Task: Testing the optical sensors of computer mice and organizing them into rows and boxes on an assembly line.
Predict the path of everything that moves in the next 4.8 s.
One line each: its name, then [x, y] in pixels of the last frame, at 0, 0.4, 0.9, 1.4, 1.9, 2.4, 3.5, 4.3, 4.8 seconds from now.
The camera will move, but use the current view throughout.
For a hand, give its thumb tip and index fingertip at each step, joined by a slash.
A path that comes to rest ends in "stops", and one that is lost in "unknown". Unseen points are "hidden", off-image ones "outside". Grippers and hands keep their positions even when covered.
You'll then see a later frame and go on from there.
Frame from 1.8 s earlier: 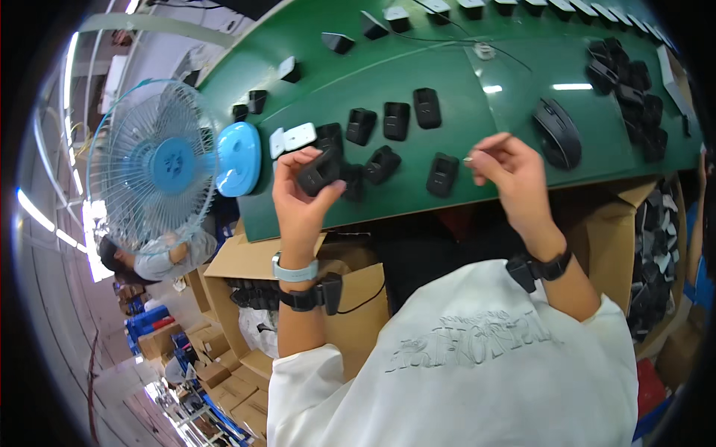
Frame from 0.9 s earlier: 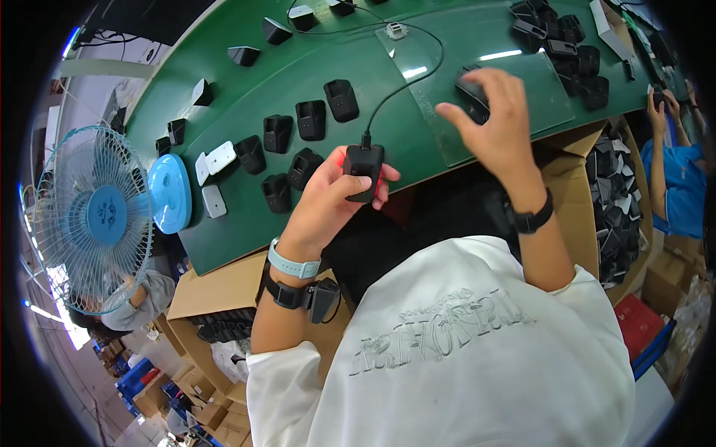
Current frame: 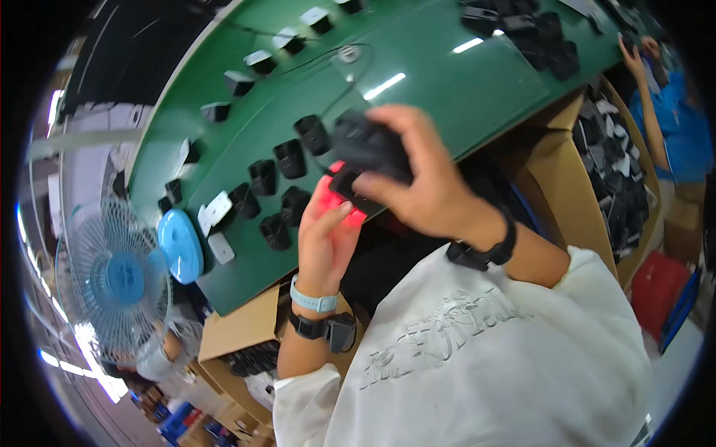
black wireless mouse: [371, 148] [456, 94] [460, 94] [460, 94] [460, 94] [460, 94] [427, 117] [424, 133] [425, 136]
black charging cable: [349, 84] [377, 67] [404, 42] [392, 56] [383, 66] [401, 68] [410, 57] stops
black mouse charging dock: [352, 188] [355, 193] [407, 182] [364, 147] stops
black mouse charging dock: [220, 248] [220, 248] [220, 248] [217, 237] [279, 203] [356, 198] [389, 145] [373, 171] [379, 172]
left hand: [351, 209]/[344, 166] [379, 208]/[361, 187] [414, 187]/[389, 164] [226, 234]/[202, 240] [274, 212]/[266, 193] [362, 209]/[344, 170] [398, 158]/[371, 124] [392, 184]/[369, 145] [405, 187]/[365, 148]
right hand: [377, 171]/[385, 108] [450, 108]/[456, 76] [445, 106]/[442, 115] [380, 161]/[384, 165] [348, 167]/[344, 169] [361, 175]/[362, 176] [422, 145]/[433, 99] [411, 170]/[430, 105] [410, 174]/[432, 111]

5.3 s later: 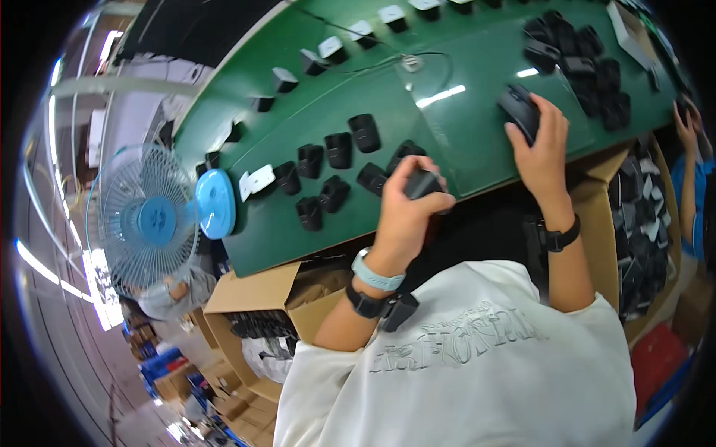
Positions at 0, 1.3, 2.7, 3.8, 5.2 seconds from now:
black charging cable: [450, 67] [461, 83] [470, 67] [463, 86] [445, 101]
black mouse charging dock: [423, 186] [275, 216] stops
black mouse charging dock: [261, 179] [246, 168] [454, 150] [451, 177] hidden
black mouse charging dock: [245, 187] [245, 187] [245, 187] [245, 187] [387, 194]
left hand: [448, 204]/[434, 172] [262, 174]/[250, 165] [434, 146]/[451, 128] [463, 182]/[451, 160] [408, 211]/[397, 177]
right hand: [513, 128]/[531, 96] [448, 168]/[447, 157] [504, 132]/[515, 102] [461, 169]/[465, 159] [415, 172]/[416, 166]

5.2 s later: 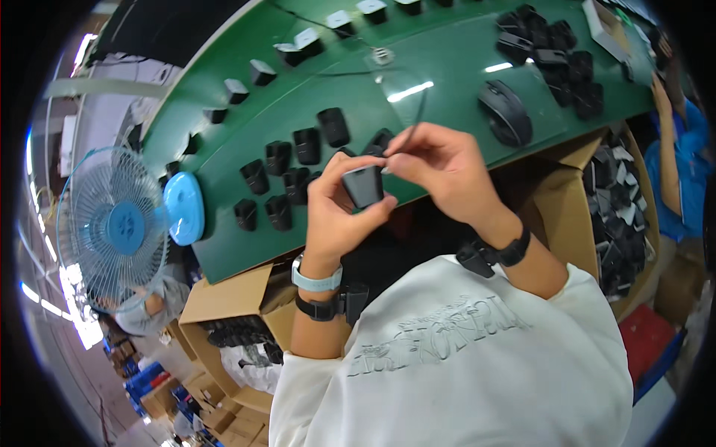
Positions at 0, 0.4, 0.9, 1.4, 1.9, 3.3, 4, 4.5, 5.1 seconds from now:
black wireless mouse: [506, 113] [506, 113] [496, 113] [442, 144] [499, 108] [501, 114] [501, 114] [501, 114] [433, 135]
black charging cable: [425, 89] [442, 87] [439, 72] [424, 69] [434, 77] [397, 82] [429, 96] [439, 102] [412, 79]
black mouse charging dock: [364, 186] [405, 179] [424, 149] [403, 163] [414, 169] [234, 189] stops
black mouse charging dock: [190, 143] [190, 143] [190, 143] [190, 143] [190, 143] [180, 149] [393, 190] [416, 180] [412, 165]
left hand: [387, 201]/[375, 167] [426, 191]/[414, 165] [409, 150]/[415, 124] [413, 180]/[403, 142] [442, 181]/[425, 160] [186, 151]/[181, 144] [399, 208]/[390, 183] [418, 197]/[416, 172] [403, 175]/[393, 145]
right hand: [395, 160]/[395, 155] [412, 164]/[417, 158] [486, 117]/[498, 93] [436, 172]/[458, 120] [494, 120]/[510, 91] [444, 147]/[446, 140] [408, 168]/[409, 161] [427, 159]/[433, 150] [430, 155]/[443, 113]

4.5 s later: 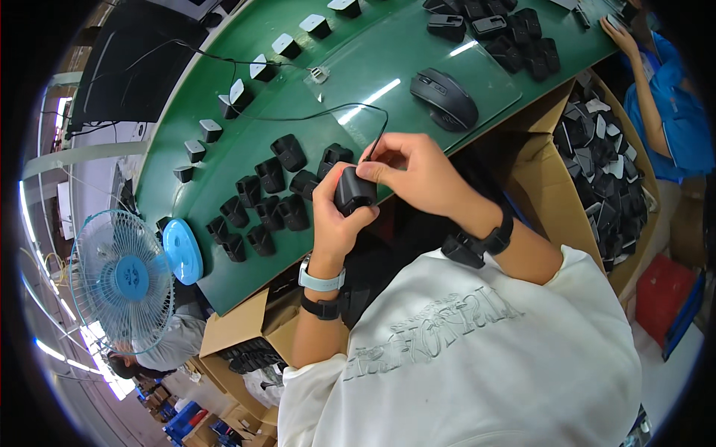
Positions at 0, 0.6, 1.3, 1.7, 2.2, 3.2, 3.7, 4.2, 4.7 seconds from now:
black wireless mouse: [444, 99] [365, 142] [431, 102] [438, 98] [438, 98] [438, 98] [431, 93] [364, 158] [360, 165]
black charging cable: [369, 106] [342, 91] [343, 105] [327, 120] [331, 92] [346, 105] [352, 85] [344, 95] [342, 98]
black mouse charging dock: [355, 191] [352, 177] [357, 188] [322, 217] [271, 235] [212, 257] stops
black mouse charging dock: hidden hidden hidden hidden hidden [334, 209] [352, 182] [348, 192] [340, 197]
left hand: [370, 204]/[364, 180] [351, 186]/[341, 158] [386, 193]/[367, 178] [323, 220]/[295, 203] [197, 203]/[188, 202] [349, 216]/[333, 198] [329, 180]/[351, 151] [352, 201]/[338, 168] [351, 210]/[336, 168]
right hand: [369, 166]/[376, 155] [364, 163]/[374, 117] [433, 114]/[436, 85] [352, 176]/[355, 175] [403, 119]/[398, 120] [343, 186]/[348, 184] [426, 109]/[434, 72] [358, 183]/[367, 128] [355, 193]/[368, 137]

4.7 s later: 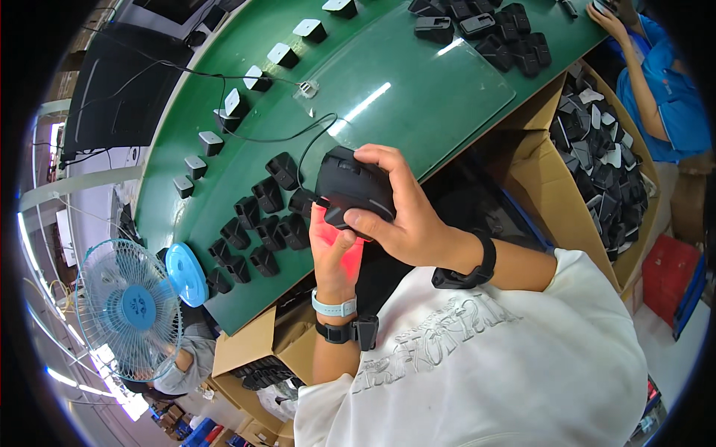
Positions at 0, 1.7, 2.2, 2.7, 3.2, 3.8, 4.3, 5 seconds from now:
black wireless mouse: [356, 186] [433, 107] [433, 107] [433, 107] [433, 107] [433, 107] [433, 107] [392, 140]
black charging cable: [332, 115] [325, 122] [325, 130] [343, 121] [347, 114] [334, 112] [339, 128] [330, 106]
black mouse charging dock: [339, 216] [330, 218] [320, 226] [357, 241] [336, 197] stops
black mouse charging dock: [183, 187] [183, 187] [183, 187] [183, 187] [183, 187] [191, 216] [326, 232] [345, 197]
left hand: [350, 229]/[333, 186] [320, 230]/[305, 198] [346, 223]/[321, 197] [370, 237]/[343, 226] [246, 204]/[227, 194] [202, 207]/[192, 210] [351, 230]/[322, 223] [331, 205]/[332, 174]

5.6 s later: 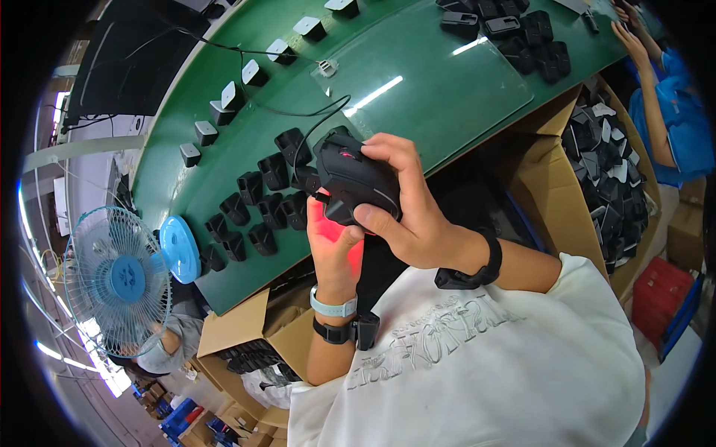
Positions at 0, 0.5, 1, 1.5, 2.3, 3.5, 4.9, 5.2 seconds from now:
black wireless mouse: [358, 177] [421, 100] [423, 113] [423, 113] [423, 113] [426, 112] [436, 101] [436, 101]
black charging cable: [345, 98] [336, 99] [348, 114] [331, 114] [317, 114] [350, 102] [343, 118] [357, 64]
black mouse charging dock: [341, 208] [328, 209] [351, 220] [241, 258] [244, 243] [244, 243] [244, 243] hidden
black mouse charging dock: [190, 154] [190, 154] [190, 154] [190, 154] [188, 170] [352, 185] [348, 206] [216, 163]
left hand: [358, 228]/[329, 178] [351, 210]/[334, 184] [373, 208]/[348, 194] [264, 252]/[241, 248] [205, 173]/[190, 167] [338, 189]/[340, 154] [363, 200]/[341, 184] [237, 160]/[211, 160]
right hand: [360, 213]/[366, 149] [422, 126]/[425, 90] [362, 197]/[361, 189] [369, 173]/[370, 168] [368, 186]/[365, 176] [420, 119]/[425, 89] [357, 189]/[363, 183] [396, 105]/[393, 108]

